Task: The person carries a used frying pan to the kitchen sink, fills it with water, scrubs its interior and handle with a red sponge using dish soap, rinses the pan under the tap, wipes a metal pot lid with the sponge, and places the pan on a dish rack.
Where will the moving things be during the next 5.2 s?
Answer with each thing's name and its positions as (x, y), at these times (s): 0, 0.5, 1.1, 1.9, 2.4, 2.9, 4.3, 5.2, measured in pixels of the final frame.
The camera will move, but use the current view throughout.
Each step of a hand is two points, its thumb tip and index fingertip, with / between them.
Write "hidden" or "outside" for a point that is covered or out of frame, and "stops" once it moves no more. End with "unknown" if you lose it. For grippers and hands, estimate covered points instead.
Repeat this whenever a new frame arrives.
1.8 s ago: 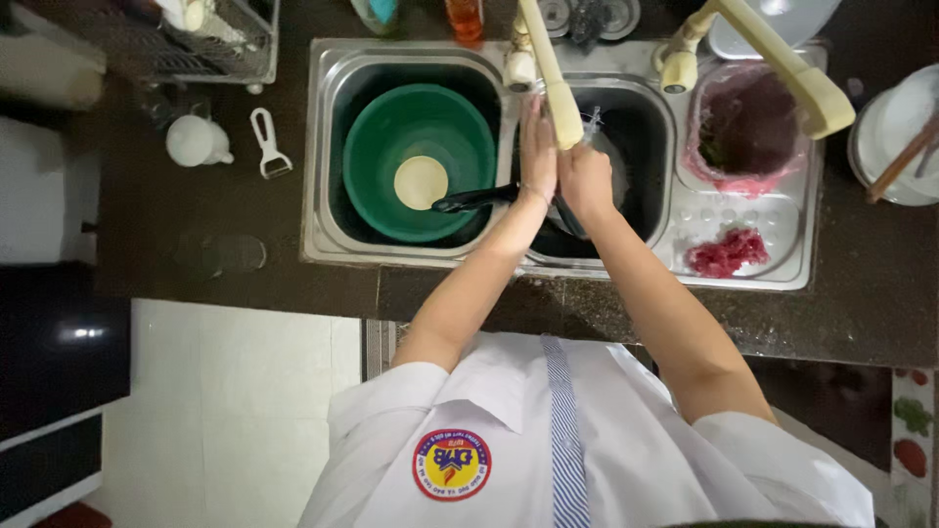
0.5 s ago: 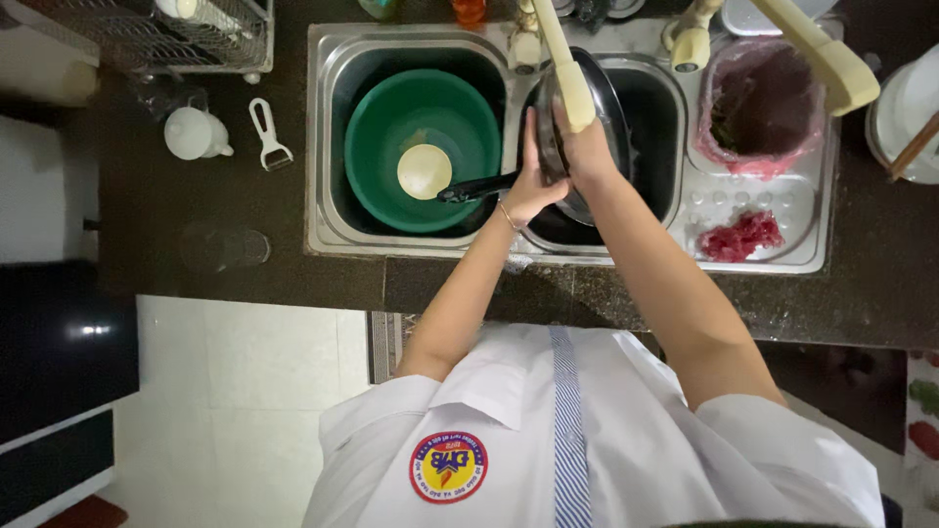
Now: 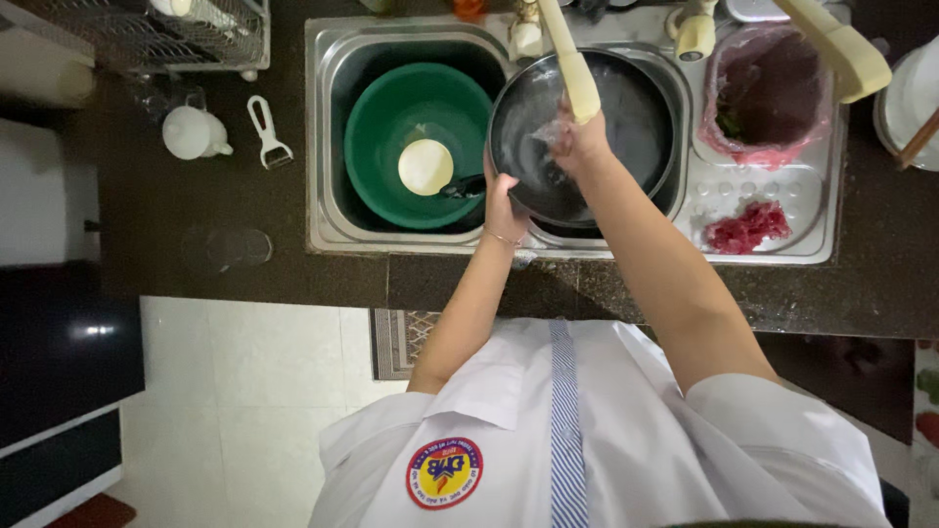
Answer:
round metal pot lid with black knob: (581, 138) (607, 153) (575, 128) (623, 113) (601, 124) (605, 170) (562, 158) (562, 144)
left hand: (514, 180)/(497, 133) (514, 172)/(527, 158) (493, 143)/(491, 121) (588, 88)/(599, 50) (547, 116)/(535, 65) (532, 162)/(538, 145) (496, 160)/(512, 149) (486, 153)/(509, 141)
right hand: (552, 84)/(547, 83) (604, 55)/(587, 90) (541, 232)/(540, 200) (628, 198)/(626, 188) (640, 192)/(644, 185) (669, 203)/(668, 176) (533, 63)/(539, 70) (532, 160)/(530, 136)

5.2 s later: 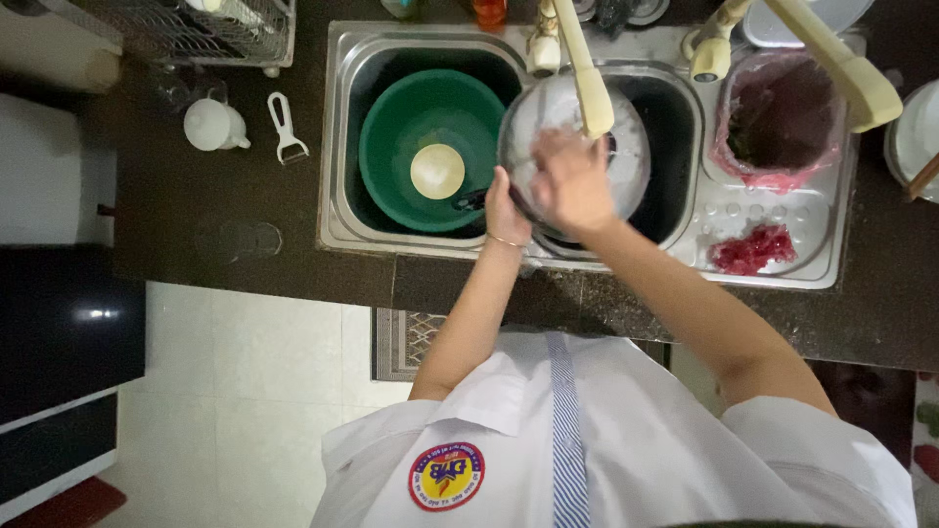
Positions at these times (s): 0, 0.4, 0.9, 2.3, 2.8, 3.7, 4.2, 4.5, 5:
round metal pot lid with black knob: (574, 157) (570, 168) (617, 157) (576, 154) (604, 156) (563, 182) (644, 149) (626, 152) (601, 162)
left hand: (498, 162)/(521, 151) (495, 176)/(517, 165) (519, 134)/(541, 141) (560, 141)/(551, 114) (533, 165)/(548, 151) (494, 171)/(487, 132) (600, 97)/(598, 75) (598, 82)/(612, 87) (532, 153)/(543, 147)
right hand: (543, 171)/(542, 148) (586, 90)/(593, 93) (722, 152)/(692, 155) (564, 114)/(566, 110) (568, 140)/(561, 155) (646, 143)/(658, 130) (693, 183)/(724, 134) (642, 204)/(644, 154) (557, 91)/(560, 77)

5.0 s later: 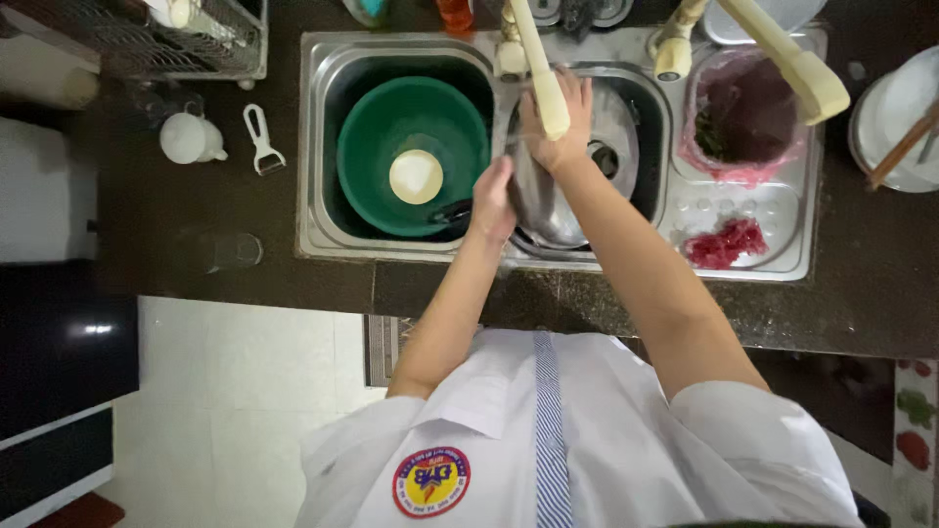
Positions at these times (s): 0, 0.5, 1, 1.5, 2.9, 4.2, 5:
round metal pot lid with black knob: (575, 161) (492, 162) (605, 155) (596, 163) (624, 140) (842, 182) (645, 468)
left hand: (508, 154)/(518, 148) (419, 176)/(438, 162) (512, 123)/(530, 145) (534, 116)/(548, 121) (497, 157)/(488, 144) (428, 104)/(508, 102) (600, 475)/(628, 476)
right hand: (527, 93)/(530, 79) (558, 131)/(553, 130) (705, 140)/(679, 146) (577, 220)/(613, 216) (650, 224)/(685, 179) (835, 230)/(929, 231) (609, 505)/(613, 490)

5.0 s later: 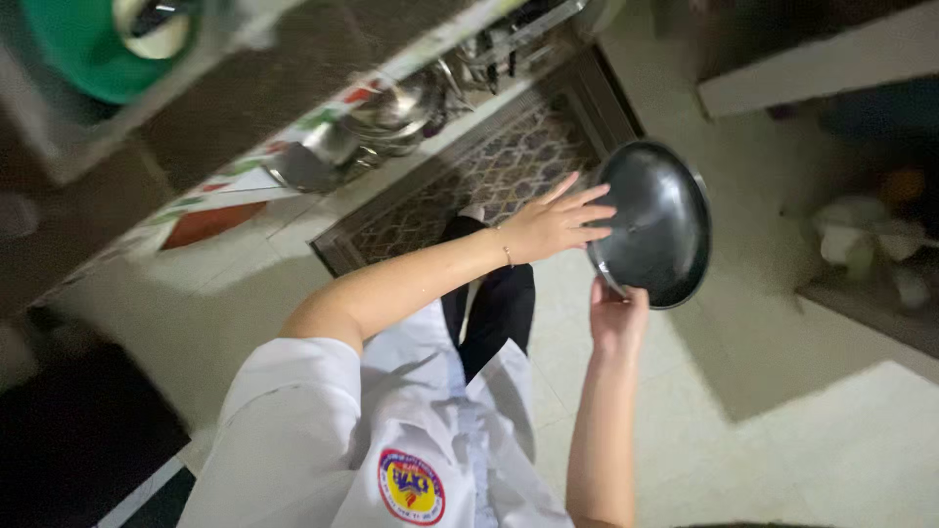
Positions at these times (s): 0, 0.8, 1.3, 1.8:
round metal pot lid with black knob: (648, 224) (492, 176) (453, 212) (403, 180)
left hand: (585, 250)/(612, 229) (429, 206)/(438, 210) (409, 243)/(428, 246) (378, 220)/(398, 209)
right hand: (628, 285)/(627, 270) (589, 249)/(579, 248) (547, 234)/(539, 233) (511, 210)/(503, 210)

